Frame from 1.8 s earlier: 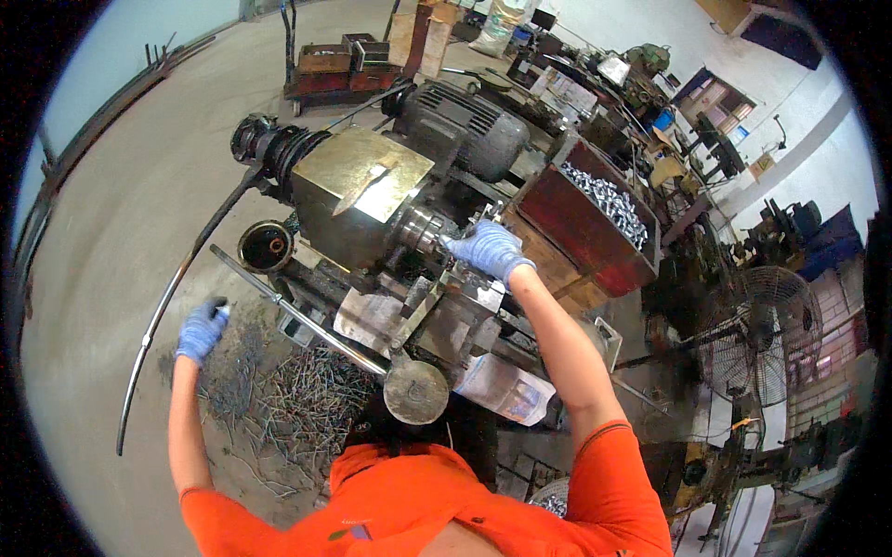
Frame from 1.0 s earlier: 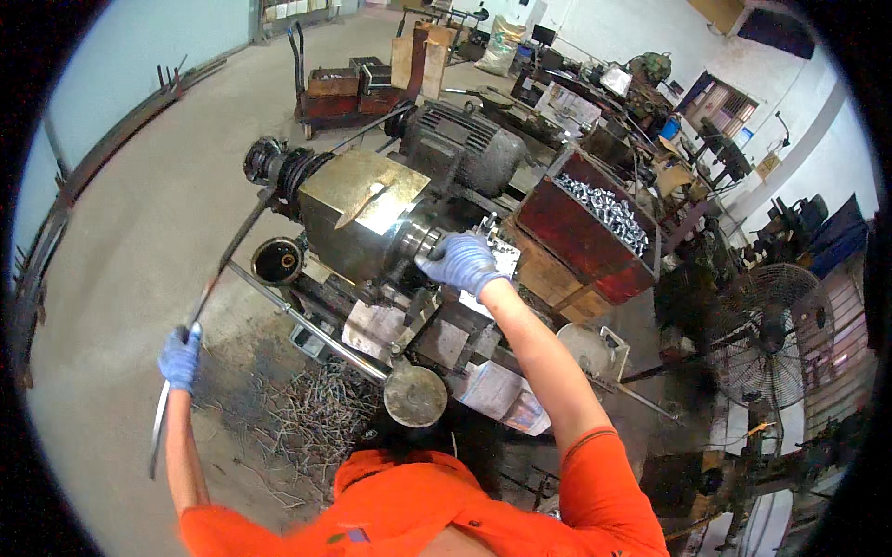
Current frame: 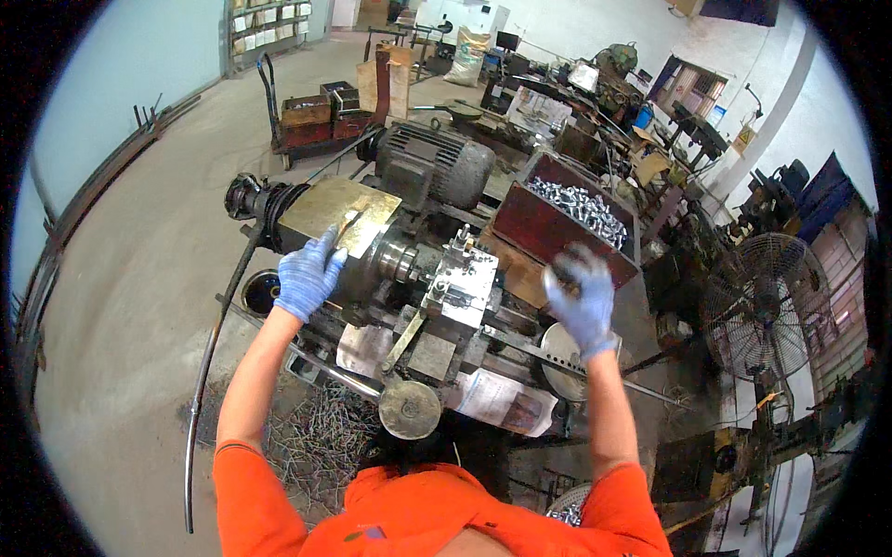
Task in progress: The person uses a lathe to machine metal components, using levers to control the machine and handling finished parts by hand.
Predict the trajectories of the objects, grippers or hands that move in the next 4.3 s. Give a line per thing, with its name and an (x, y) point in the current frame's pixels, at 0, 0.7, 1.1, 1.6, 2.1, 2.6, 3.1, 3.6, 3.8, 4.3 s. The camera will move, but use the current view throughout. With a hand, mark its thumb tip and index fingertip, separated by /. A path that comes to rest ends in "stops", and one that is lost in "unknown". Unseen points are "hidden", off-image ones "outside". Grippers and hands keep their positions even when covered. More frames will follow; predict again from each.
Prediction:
wooden-handled brush: (343, 226) (398, 303) (348, 214) (346, 217) (344, 221) stops
small silver metal fitting: hidden hidden hidden (589, 505) (598, 475) (470, 376) (463, 384) (460, 354) (444, 347) (418, 277)
left hand: (338, 254)/(327, 227) (395, 302)/(396, 293) (328, 243)/(324, 226) (274, 233)/(269, 222) (329, 290)/(324, 277) (484, 383)/(486, 363) (467, 376)/(476, 355) (453, 348)/(467, 333) (434, 338)/(446, 323) (189, 318)/(195, 306)
right hand: (545, 278)/(559, 261) (566, 404)/(572, 398) (612, 431)/(619, 437) (589, 503)/(597, 508) (600, 472)/(598, 477) (470, 412)/(484, 401) (457, 409)/(463, 397) (449, 387)/(451, 370) (438, 375)/(439, 362) (406, 291)/(428, 283)

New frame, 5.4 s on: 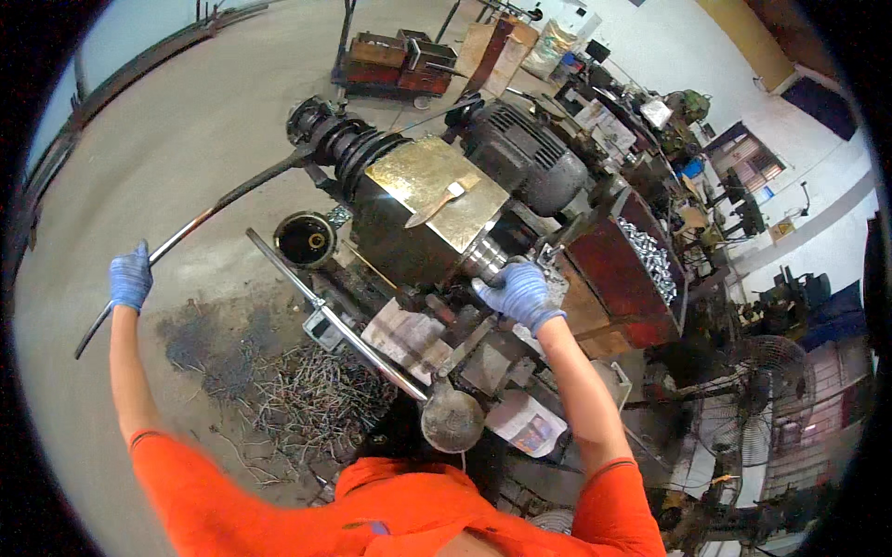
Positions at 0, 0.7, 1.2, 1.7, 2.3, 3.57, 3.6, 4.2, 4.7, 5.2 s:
long curved clamping lever: (188, 230) (225, 253) stops
steel cross-slide lever with round hub: (346, 331) (346, 331) (346, 331) (338, 325) (339, 331) (330, 319) (327, 321) stops
steel feed lever on disc: (641, 443) (641, 443) (628, 437) (595, 486) (584, 496) (580, 501) stops
left hand: (139, 262)/(140, 246) (314, 321)/(305, 314) (285, 280)/(278, 273) (333, 266)/(317, 264) (333, 261)/(323, 256) (333, 257)/(322, 252) (333, 256)/(322, 251) (328, 255)/(317, 248) stops
right hand: (473, 284)/(501, 283) (605, 401)/(611, 402) (623, 443)/(635, 439) (592, 517)/(597, 525) (575, 554)/outside outside stops

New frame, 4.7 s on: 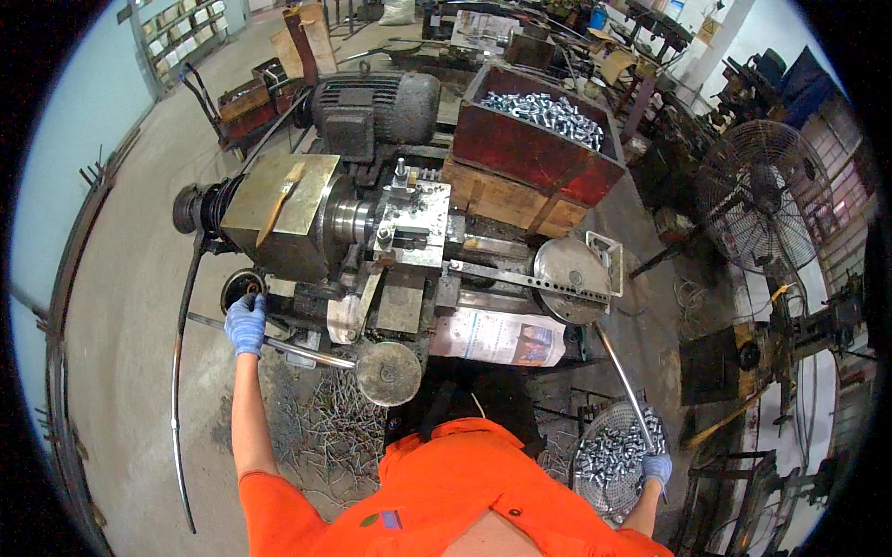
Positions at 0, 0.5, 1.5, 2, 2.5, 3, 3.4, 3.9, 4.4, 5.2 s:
long curved clamping lever: (178, 343) (178, 343) (178, 343) (178, 343) (178, 343) (178, 343) (178, 343) (172, 381) (204, 368) (198, 365)
steel feed lever on disc: (629, 390) (628, 391) (625, 389) (655, 330) (655, 302) stops
small silver metal fitting: (371, 225) (371, 225) (371, 225) (371, 225) (371, 225) (371, 225) (371, 225) (364, 224) (365, 221) (520, 227)
left hand: (260, 295)/(254, 295) (259, 296)/(253, 296) (260, 296)/(253, 297) (264, 301)/(257, 302) (270, 348)/(264, 349) (307, 352)/(298, 355) (295, 361)/(286, 359) (169, 381)/(171, 392) (221, 388)/(210, 397) (280, 237)/(268, 216)
right hand: (647, 457)/(658, 458) (649, 454)/(657, 458) (633, 439)/(645, 437) (652, 324)/(664, 325) (605, 353)/(617, 350) (592, 368)/(602, 369) (564, 283)/(571, 281) (360, 238)/(382, 224) (351, 243)/(375, 227) (497, 228)/(507, 209)

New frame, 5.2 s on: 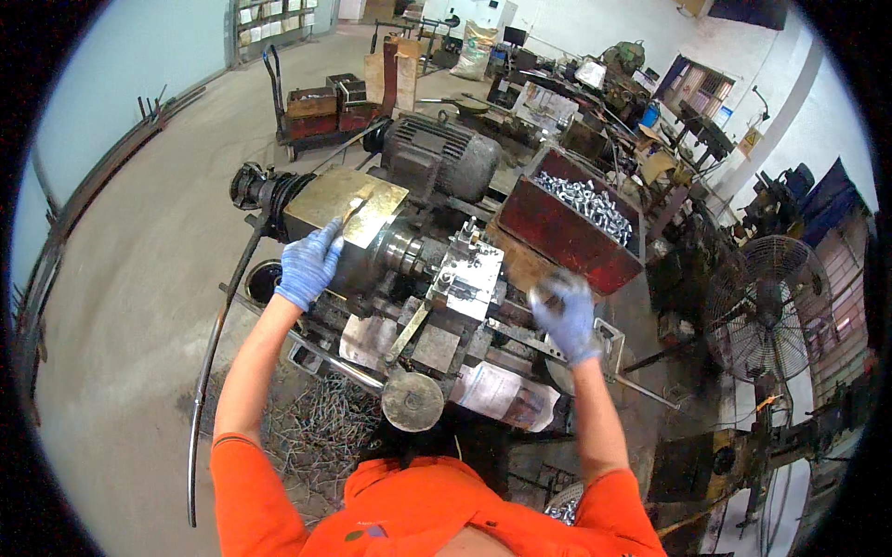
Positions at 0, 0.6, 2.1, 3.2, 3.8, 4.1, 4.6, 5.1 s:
long curved clamping lever: (215, 334) (215, 334) (215, 334) (215, 334) (215, 334) (215, 334) (212, 345) (182, 296)
wooden-handled brush: (346, 216) (406, 302) hidden (355, 213) stops
small silver metal fitting: hidden hidden (555, 497) (467, 382) (427, 264) (430, 264) stops
left hand: (343, 244)/(337, 221) (402, 303)/(402, 295) (276, 252)/(272, 239) (469, 369)/(461, 374) (212, 300)/(219, 313) (189, 338)/(194, 349) (212, 384)/(202, 388) (162, 329)/(159, 324)
right hand: (533, 296)/(545, 282) (557, 386)/(564, 384) (557, 493)/(564, 502) (452, 406)/(462, 388) (413, 284)/(438, 273) (410, 280)/(432, 270) stops

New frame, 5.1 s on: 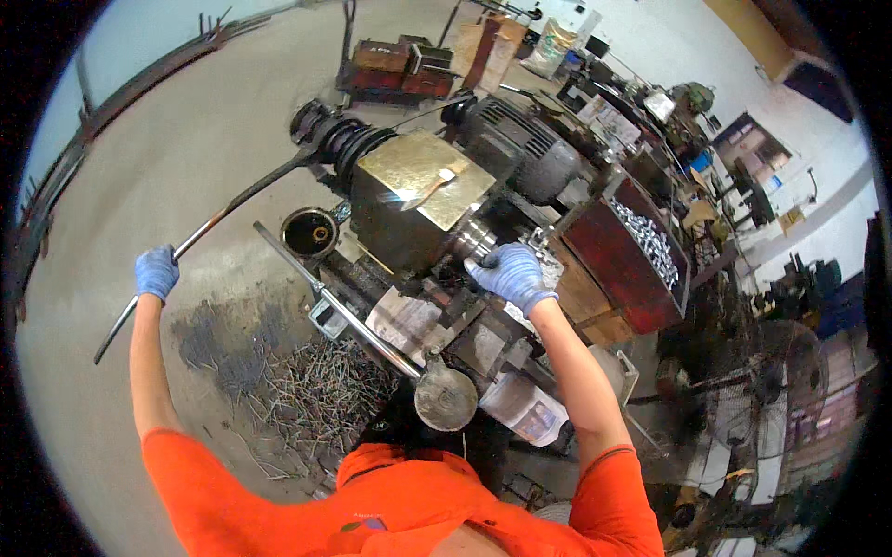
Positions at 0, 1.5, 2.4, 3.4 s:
long curved clamping lever: (202, 231) (214, 257) stops
steel feed lever on disc: (641, 432) (604, 479) (591, 485) (587, 488)
lathe tool carriage: (538, 285) (517, 277) stops
left hand: (169, 260)/(167, 253) (329, 257)/(314, 256) (328, 252)/(320, 247) (330, 251)/(322, 245)
right hand: (467, 264)/(485, 268) (603, 504)/(609, 512) (583, 544)/(588, 551) (576, 546)/(582, 553)

